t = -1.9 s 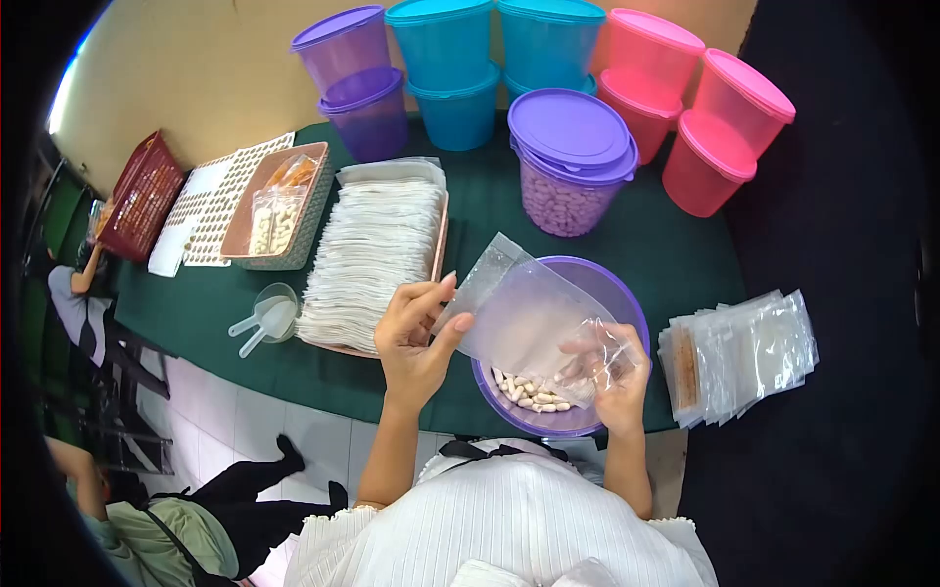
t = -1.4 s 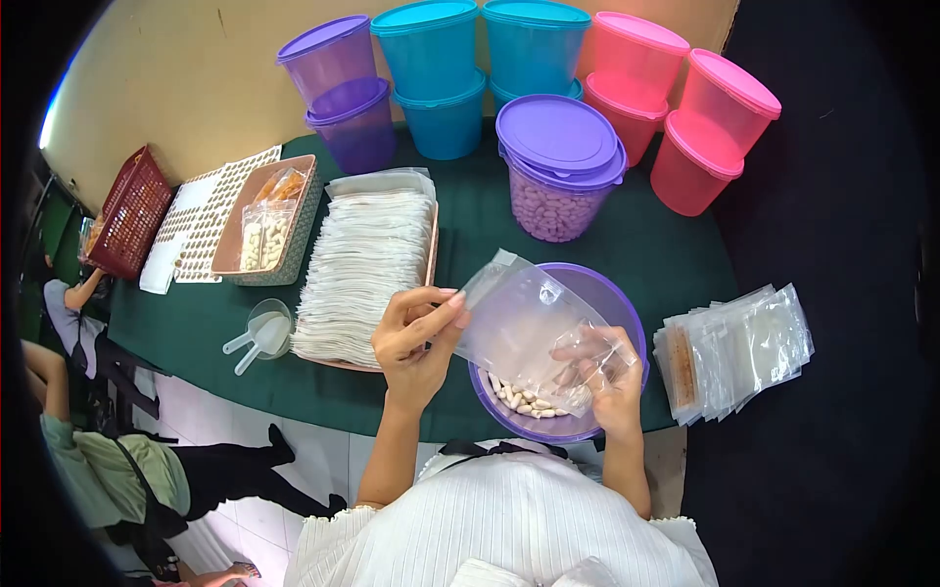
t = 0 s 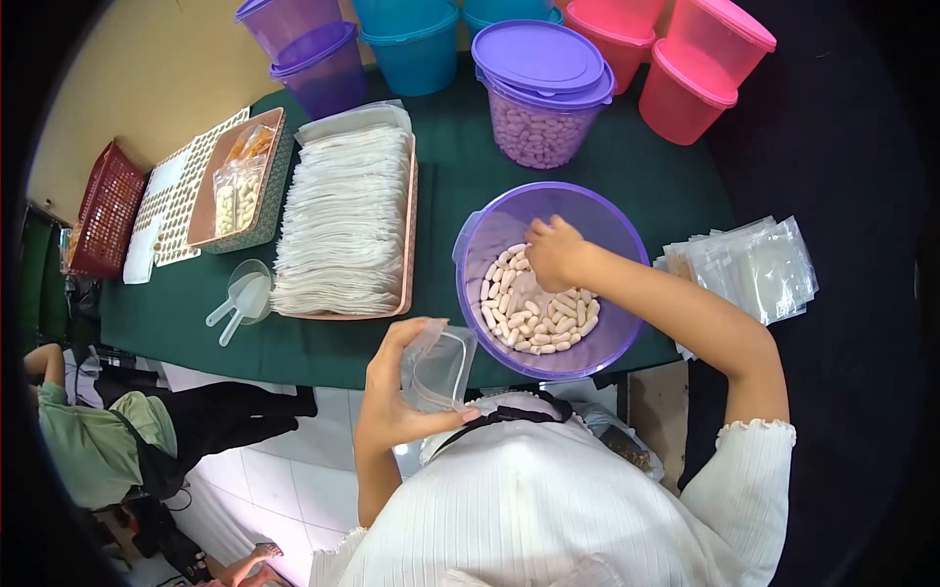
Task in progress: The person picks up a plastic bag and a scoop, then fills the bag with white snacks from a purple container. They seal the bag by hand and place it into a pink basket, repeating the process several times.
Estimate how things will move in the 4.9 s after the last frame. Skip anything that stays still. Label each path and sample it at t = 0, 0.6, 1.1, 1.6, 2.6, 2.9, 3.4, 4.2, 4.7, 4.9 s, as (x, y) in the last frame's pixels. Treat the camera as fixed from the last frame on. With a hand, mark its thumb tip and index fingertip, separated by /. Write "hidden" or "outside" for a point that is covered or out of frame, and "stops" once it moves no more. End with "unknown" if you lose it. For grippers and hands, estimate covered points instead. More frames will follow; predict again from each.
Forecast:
clear zip bag: (438, 367) (467, 375) (467, 371) (396, 336) (561, 272) (531, 256) (451, 353) (463, 372) (566, 267) (564, 273)
translucent plastic scoop: (529, 289) (514, 249) (535, 319) (618, 252) (601, 225) (650, 173) (506, 262) (545, 312) (647, 190) (641, 222)
left hand: (473, 415)/(429, 324) (494, 418)/(473, 327) (495, 421)/(472, 320) (303, 481)/(244, 294) (578, 312)/(536, 222) (575, 294)/(501, 205) (475, 412)/(452, 298) (478, 436)/(464, 315) (593, 315)/(538, 217) (584, 316)/(542, 221)
right hand: (534, 270)/(531, 253) (540, 253)/(537, 241) (555, 302)/(561, 297) (656, 237)/(669, 249) (640, 216)/(662, 210) (699, 159)/(711, 160) (521, 250)/(522, 246) (570, 282)/(573, 278) (684, 167)/(695, 187) (679, 192)/(696, 206)

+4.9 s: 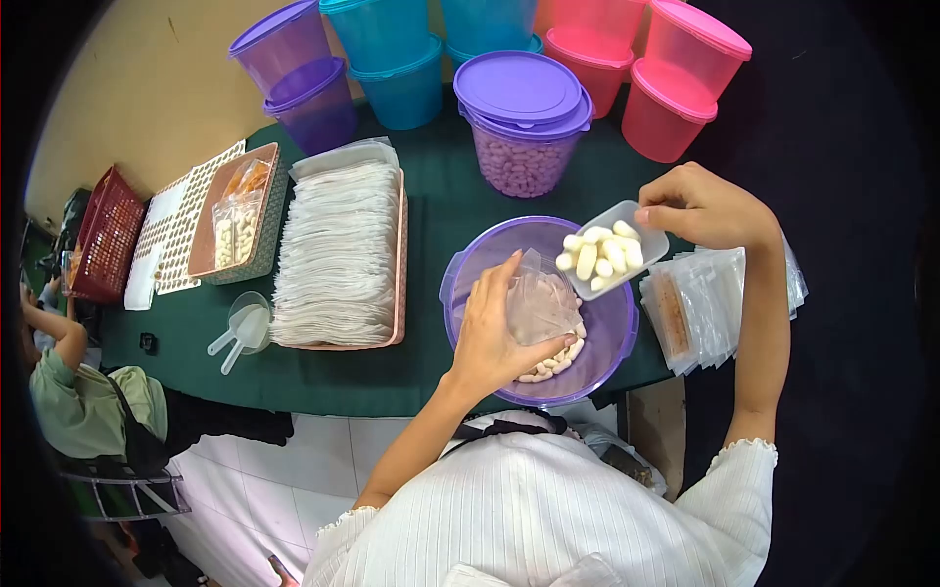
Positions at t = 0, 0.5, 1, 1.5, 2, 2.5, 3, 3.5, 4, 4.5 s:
clear zip bag: (540, 302) (540, 302) (540, 302) (502, 292) (531, 357) (508, 369) (465, 437) (358, 519) (303, 501) (238, 451)
translucent plastic scoop: (613, 249) (608, 258) (604, 255) (626, 235) (612, 206) (560, 307) hidden hidden hidden hidden
left hand: (563, 342)/(518, 255) (568, 340)/(518, 254) (565, 339)/(518, 254) (515, 317)/(473, 232) (479, 289)/(548, 298) (459, 340)/(472, 324) (403, 423)/(419, 413) (313, 509)/(322, 503) (261, 488)/(264, 483) (199, 440)/(202, 437)
right hand: (646, 217)/(665, 229) (646, 224)/(667, 231) (644, 222)/(658, 230) (658, 208)/(672, 225) (642, 187)/(648, 194) (547, 269)/(520, 290) (466, 394)/(452, 397) (317, 507)/(324, 505) (266, 485)/(266, 480) (209, 421)/(217, 415)

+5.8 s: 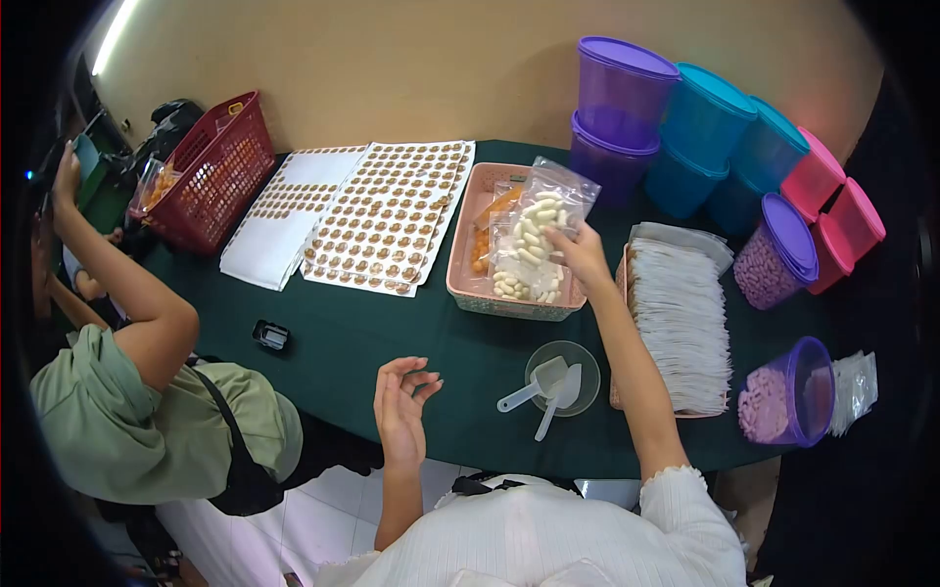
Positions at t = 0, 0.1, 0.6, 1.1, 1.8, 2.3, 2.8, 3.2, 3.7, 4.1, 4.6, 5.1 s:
clear zip bag: (540, 223) (525, 232) (545, 252) (550, 261) stops
clear zip bag: hidden hidden hidden hidden (679, 402) (775, 388) (828, 399) (823, 388) (820, 384) (815, 403) (833, 392) (824, 400)
left hand: (387, 376)/(415, 362) (386, 380)/(407, 370) (400, 395)/(414, 386) (548, 403)/(557, 403) (646, 500)/(650, 493) (691, 508)/(694, 497) (807, 439)/(802, 437) (826, 429)/(817, 430) (832, 421)/(821, 430) (834, 428)/(828, 439) (817, 416)/(813, 400) (809, 403)/(804, 420)
right hand: (547, 229)/(554, 219) (526, 230)/(535, 222) (518, 250)/(533, 236) (679, 409)/(691, 391) (702, 403)/(701, 397) (802, 382)/(789, 380) (835, 411)/(835, 406) (819, 437)/(827, 417) (826, 423)/(830, 404) (830, 406)/(833, 401) (842, 396)/(843, 390) (837, 393)/(834, 382)

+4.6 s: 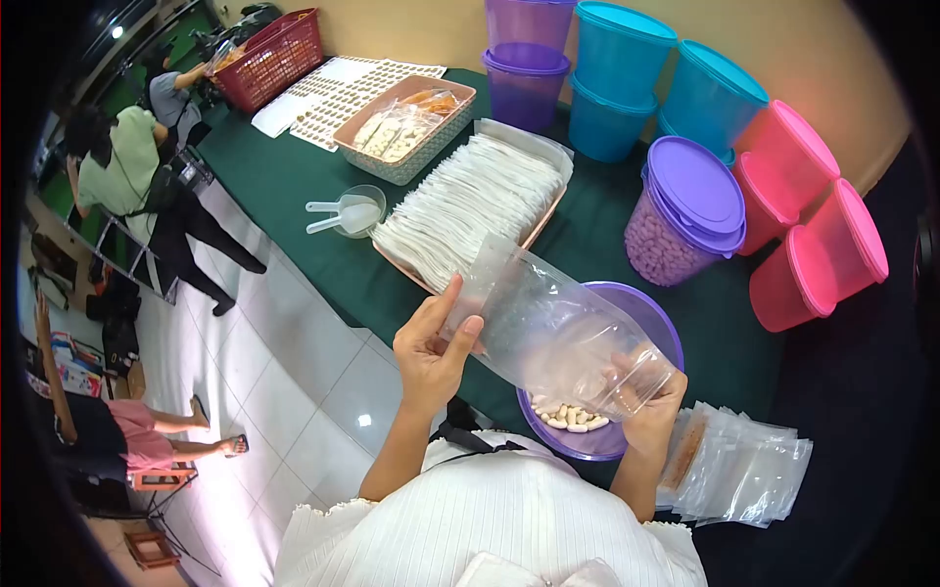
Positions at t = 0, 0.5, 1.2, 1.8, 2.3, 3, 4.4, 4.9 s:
translucent plastic scoop: hidden hidden hidden (587, 343) (587, 341) (613, 374) (720, 316) (602, 389)
clear zip bag: (555, 329) (550, 345) (529, 350) (478, 358) (503, 396) (468, 332) (575, 316) (461, 344)
left hand: (476, 323)/(457, 274) (483, 300)/(460, 317) (538, 410)/(557, 303) (481, 416)/(502, 302) (500, 444)/(538, 360) (436, 423)/(443, 211) (587, 358)/(571, 241) (448, 391)/(470, 289)
right hand: (607, 377)/(612, 365) (614, 376)/(613, 351) (595, 357)/(587, 317) (603, 348)/(602, 341) (598, 351)/(603, 351) (641, 362)/(633, 362) (735, 339)/(765, 329) (621, 408)/(621, 393)

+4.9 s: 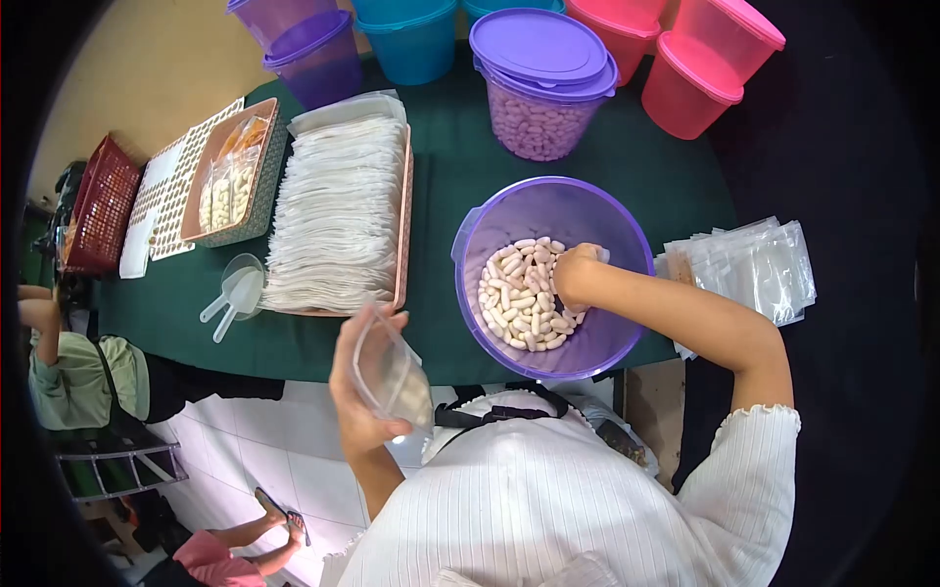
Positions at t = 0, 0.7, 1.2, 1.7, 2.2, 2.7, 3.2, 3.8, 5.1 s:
translucent plastic scoop: (567, 293) (530, 278) (571, 265) (642, 208) (627, 227) (632, 211) hidden hidden (558, 280)
clear zip bag: (392, 373) (404, 374) (398, 358) (569, 266) (563, 267) (560, 266) (511, 294) (572, 324) (301, 548)
left hand: (412, 436)/(366, 305) (441, 445)/(392, 317) (327, 480)/(314, 253) (593, 310)/(555, 220) (591, 310)/(550, 220) (586, 309)/(545, 217) (377, 254)/(506, 194) (513, 282)/(533, 277) (266, 544)/(262, 538)
right hand: (597, 300)/(587, 285) (551, 301)/(506, 265) (617, 285)/(575, 234) (684, 243)/(676, 172) (663, 266)/(661, 193) (671, 260)/(667, 183) (609, 305)/(606, 233) (618, 263)/(590, 257) (275, 536)/(275, 532)

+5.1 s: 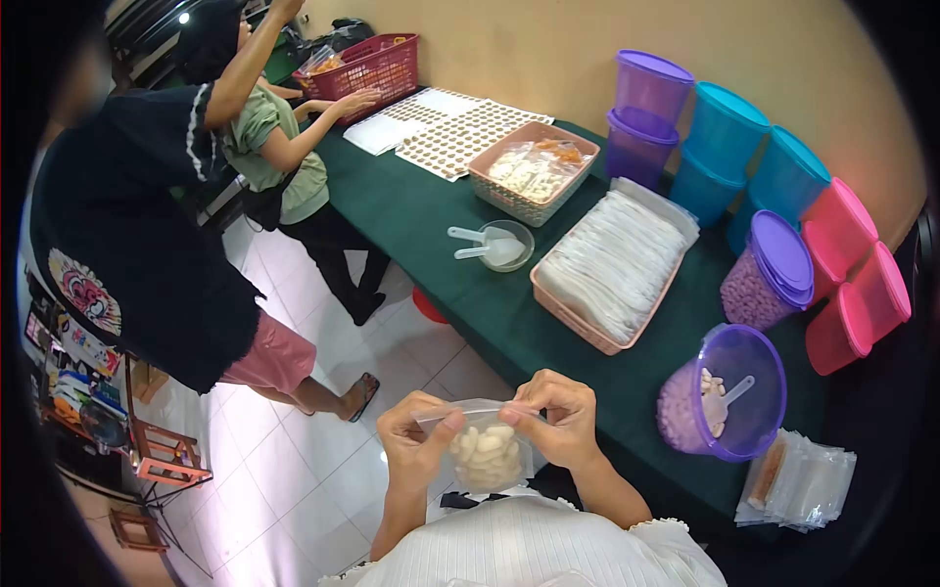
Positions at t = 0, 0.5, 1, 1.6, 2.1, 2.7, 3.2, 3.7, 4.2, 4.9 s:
clear zip bag: (483, 445) (443, 349) (446, 231) (486, 187) (518, 155) (522, 140) stops
left hand: (457, 416)/(457, 409) (405, 323)/(414, 324) (423, 203)/(421, 199) (458, 195)/(466, 192) (425, 170)/(436, 169) (391, 175)/(399, 172) (430, 172)/(412, 188) (478, 210)/(457, 222) (545, 280)/(553, 265) (507, 330)/(494, 295)
right hand: (501, 414)/(508, 411) (465, 309)/(466, 315) (450, 238)/(448, 227) (458, 189)/(471, 184) (506, 158)/(513, 164) (523, 131)/(529, 142) (528, 206)/(531, 208) (554, 324)/(563, 327) (591, 312)/(602, 310) (590, 310)/(597, 307)

